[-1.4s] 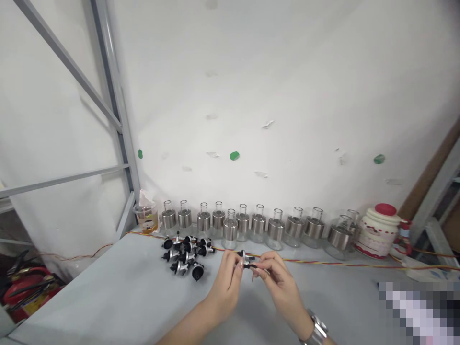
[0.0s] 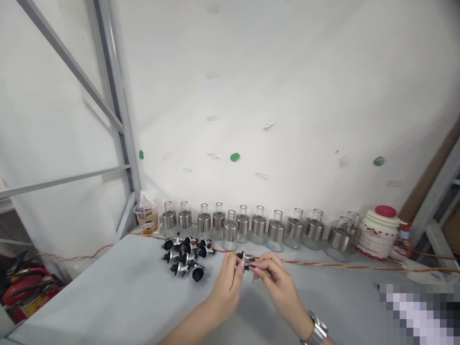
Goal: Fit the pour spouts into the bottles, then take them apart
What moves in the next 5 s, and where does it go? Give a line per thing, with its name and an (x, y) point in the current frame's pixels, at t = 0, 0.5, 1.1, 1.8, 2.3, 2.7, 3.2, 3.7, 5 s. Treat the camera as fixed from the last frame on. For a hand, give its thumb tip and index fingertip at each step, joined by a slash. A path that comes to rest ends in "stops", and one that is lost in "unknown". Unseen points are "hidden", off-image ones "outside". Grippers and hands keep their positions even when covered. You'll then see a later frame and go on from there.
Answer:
black and silver pour spout: (246, 265) (247, 269) (246, 270) (246, 270) (246, 269) (236, 266) (241, 269) (252, 277) (258, 267)
black and silver pour spout: (198, 273) (198, 273) (198, 273) (198, 273) (198, 273) (198, 273) (198, 273) hidden (237, 270)
left hand: (242, 263)/(246, 271) (243, 265)/(246, 273) (244, 265)/(246, 276) (243, 265)/(246, 275) (243, 266)/(245, 275) (243, 258)/(238, 269) (250, 282)/(247, 266) (217, 244)/(217, 228) (239, 278)/(237, 267)
right hand: (257, 267)/(253, 272) (256, 266)/(256, 276) (255, 268)/(255, 277) (256, 267)/(257, 277) (254, 267)/(253, 273) (261, 261)/(254, 256) (264, 256)/(255, 254) (256, 264)/(250, 261) (259, 275)/(251, 257)

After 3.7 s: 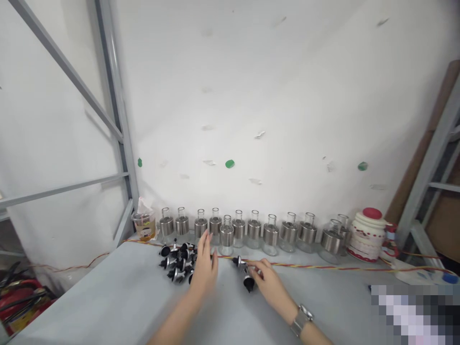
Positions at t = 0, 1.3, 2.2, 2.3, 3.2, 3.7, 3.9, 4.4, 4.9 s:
black and silver pour spout: (248, 281) (253, 271) (278, 208) (273, 209) (275, 213) stops
left hand: (214, 249)/(213, 232) (236, 282)/(233, 271) (230, 261)/(228, 254) (230, 261)/(228, 254) (229, 263)/(230, 256) (229, 264)/(230, 257) (229, 264)/(230, 258) (230, 264)/(231, 260) (237, 284)/(236, 265)
right hand: (251, 268)/(246, 265) (255, 279)/(246, 260) (277, 209)/(275, 204) (272, 207)/(271, 204) (278, 213)/(281, 209) (274, 213)/(270, 211) (274, 214)/(270, 212) (274, 217)/(272, 211) (245, 259)/(241, 249)

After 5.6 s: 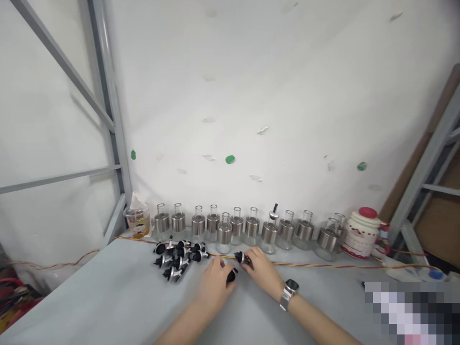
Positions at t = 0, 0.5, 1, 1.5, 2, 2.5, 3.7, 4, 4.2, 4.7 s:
black and silver pour spout: (242, 258) (256, 217) (254, 204) (254, 204) (253, 208) (248, 215) (256, 210) stops
black and silver pour spout: (231, 275) (231, 274) (230, 274) (230, 275) (230, 272) (232, 276) (236, 225) (228, 208) (227, 209) (226, 212)
glass bottle with steel sleeve: (252, 227) (252, 227) (252, 227) (252, 227) (251, 232) (247, 240) (255, 230) stops
left hand: (233, 283)/(235, 267) (235, 280)/(233, 269) (235, 280)/(232, 270) (237, 280)/(232, 270) (234, 277)/(231, 271) (235, 282)/(233, 270) (211, 253)/(205, 240) (205, 262)/(199, 251) (203, 261)/(199, 253) (204, 264)/(200, 255)
right hand: (246, 263)/(243, 260) (256, 213)/(255, 213) (253, 196)/(251, 202) (252, 212)/(249, 204) (253, 216)/(247, 209) (252, 230)/(249, 218) (235, 218)/(232, 221) (227, 203)/(227, 203) (225, 207)/(225, 206) (224, 209)/(222, 209)

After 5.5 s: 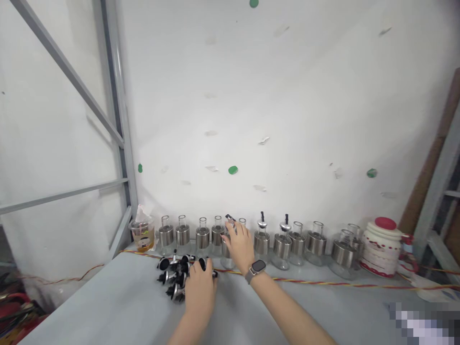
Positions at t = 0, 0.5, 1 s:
black and silver pour spout: (210, 270) (209, 272) (232, 268)
left hand: (212, 277)/(209, 261) (209, 279)/(208, 270) (232, 266)/(239, 269)
right hand: (225, 234)/(225, 222) (228, 234)/(224, 222) (239, 273)/(234, 266)

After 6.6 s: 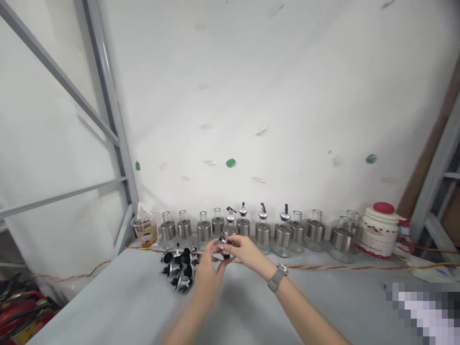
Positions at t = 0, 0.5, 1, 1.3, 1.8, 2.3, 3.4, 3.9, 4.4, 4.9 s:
black and silver pour spout: (224, 246) (292, 203) (322, 210) (319, 205) (319, 211) (318, 214) (322, 214) stops
black and silver pour spout: hidden hidden hidden (230, 265) (230, 264) (229, 263) (270, 266) (297, 207) (295, 207) (298, 212)
black and silver pour spout: hidden hidden hidden hidden (228, 276) (225, 276) (261, 264) stops
left hand: (225, 257)/(216, 241) (199, 262)/(194, 251) (220, 272)/(218, 254) (227, 274)/(225, 257) (225, 265)/(218, 263) (227, 278)/(217, 268) (233, 281)/(239, 261) (238, 281)/(239, 260) stops
right hand: (222, 244)/(222, 248) (295, 200)/(293, 202) (322, 206)/(322, 208) (320, 202)/(321, 204) (318, 208)/(319, 208) (318, 212)/(319, 212) (277, 260)/(274, 262) (303, 200)/(299, 203) (293, 213)/(289, 205) (296, 219)/(292, 212)

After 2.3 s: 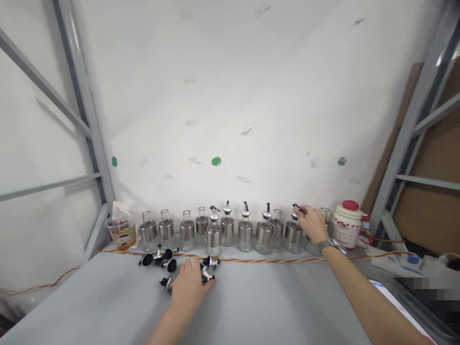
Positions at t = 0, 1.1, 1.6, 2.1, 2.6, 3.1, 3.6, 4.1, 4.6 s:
black and silver pour spout: (211, 263) (250, 264) (278, 205) (276, 205) (278, 210) stops
black and silver pour spout: (207, 276) (242, 262) (242, 262) (242, 262) (242, 262) (242, 262) (236, 268) (248, 285) (264, 303)
black and silver pour spout: hidden (175, 287) (175, 287) (175, 287) (175, 287) (185, 280) (193, 273) (208, 272) (219, 281)
black and silver pour spout: (166, 284) (166, 284) (166, 284) (166, 284) (166, 284) (165, 284) (174, 265) stops
left hand: (209, 277)/(199, 268) (215, 280)/(222, 260) (220, 280)/(222, 259) (219, 279)/(219, 258) (219, 278)/(219, 259) (195, 264)/(192, 258) (196, 277)/(196, 268) (204, 265)/(202, 270) (203, 285)/(218, 271)
right hand: (296, 210)/(297, 209) (258, 257)/(255, 259) (283, 198)/(280, 201) (274, 211)/(271, 203) (277, 216)/(274, 210) (268, 249)/(262, 238) (238, 273)/(231, 264) (255, 288)/(254, 285) (275, 307)/(269, 310)

